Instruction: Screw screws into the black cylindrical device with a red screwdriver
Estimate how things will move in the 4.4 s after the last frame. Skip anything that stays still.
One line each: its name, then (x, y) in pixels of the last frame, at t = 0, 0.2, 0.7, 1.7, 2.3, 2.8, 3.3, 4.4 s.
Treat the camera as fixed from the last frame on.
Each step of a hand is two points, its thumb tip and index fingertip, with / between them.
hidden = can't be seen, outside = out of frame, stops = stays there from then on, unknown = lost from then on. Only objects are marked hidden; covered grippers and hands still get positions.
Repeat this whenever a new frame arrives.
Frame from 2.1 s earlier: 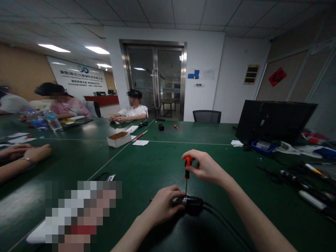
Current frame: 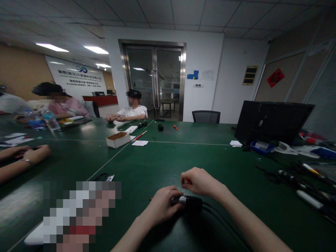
red-handled screwdriver: (188, 182) (192, 188) (190, 191) (191, 186) (198, 205) (288, 223) (319, 212) (208, 181)
black and silver cylindrical device: (182, 202) (181, 201) (181, 201) (183, 203) (184, 209) (259, 215) (294, 198) (293, 196)
left hand: (180, 207)/(184, 202) (181, 207)/(184, 201) (181, 207)/(183, 202) (179, 212)/(182, 203) (182, 215)/(185, 207) (178, 194)/(183, 188) (179, 195)/(185, 184) (186, 186)/(187, 185)
right hand: (184, 186)/(182, 187) (186, 195)/(185, 194) (186, 197)/(183, 198) (187, 189)/(186, 190) (192, 218)/(195, 211) (273, 224)/(271, 223) (295, 199)/(307, 216) (203, 186)/(202, 181)

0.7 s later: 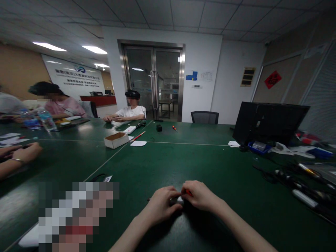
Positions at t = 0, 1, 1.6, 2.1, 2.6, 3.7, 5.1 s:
red-handled screwdriver: (188, 192) (189, 186) (196, 205) (284, 223) (315, 212) (206, 182) (202, 189)
black and silver cylindrical device: (180, 201) (181, 203) (183, 208) (256, 213) (289, 197) stops
small dark screw: hidden hidden (182, 187) (182, 187) (182, 187) hidden (192, 184)
left hand: (180, 207)/(182, 203) (177, 213)/(181, 204) (180, 215)/(183, 207) (176, 195)/(181, 189) (177, 195)/(184, 184) (184, 186)/(186, 186) (196, 187)/(191, 190)
right hand: (185, 197)/(181, 199) (186, 189)/(185, 191) (190, 218)/(193, 211) (269, 223)/(268, 222) (291, 198)/(303, 215) (202, 186)/(200, 181) (195, 187)/(190, 187)

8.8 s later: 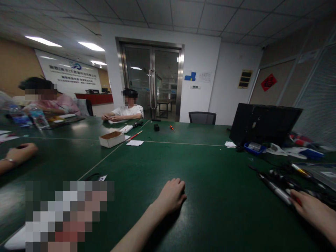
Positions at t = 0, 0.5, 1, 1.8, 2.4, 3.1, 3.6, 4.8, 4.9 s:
red-handled screwdriver: (299, 201) (301, 203) (299, 203) (241, 201) (224, 200) (202, 199) (200, 200) (197, 174) (197, 174)
black and silver cylindrical device: (282, 195) (282, 195) (282, 194) (229, 195) (188, 200) (180, 201) stops
left hand: (184, 197)/(183, 193) (184, 197)/(183, 193) (184, 197)/(183, 193) (187, 198)/(188, 190) (188, 214)/(192, 196) (174, 214)/(175, 199) (178, 208)/(179, 197) (181, 205)/(182, 197) (180, 205)/(182, 197)
right hand: (289, 198)/(287, 195) (291, 197)/(290, 200) (285, 198)/(289, 202) (233, 201)/(232, 199) (194, 208)/(190, 199) (194, 209)/(193, 202) (191, 210)/(191, 204) (197, 168)/(200, 155) (197, 168)/(200, 155)

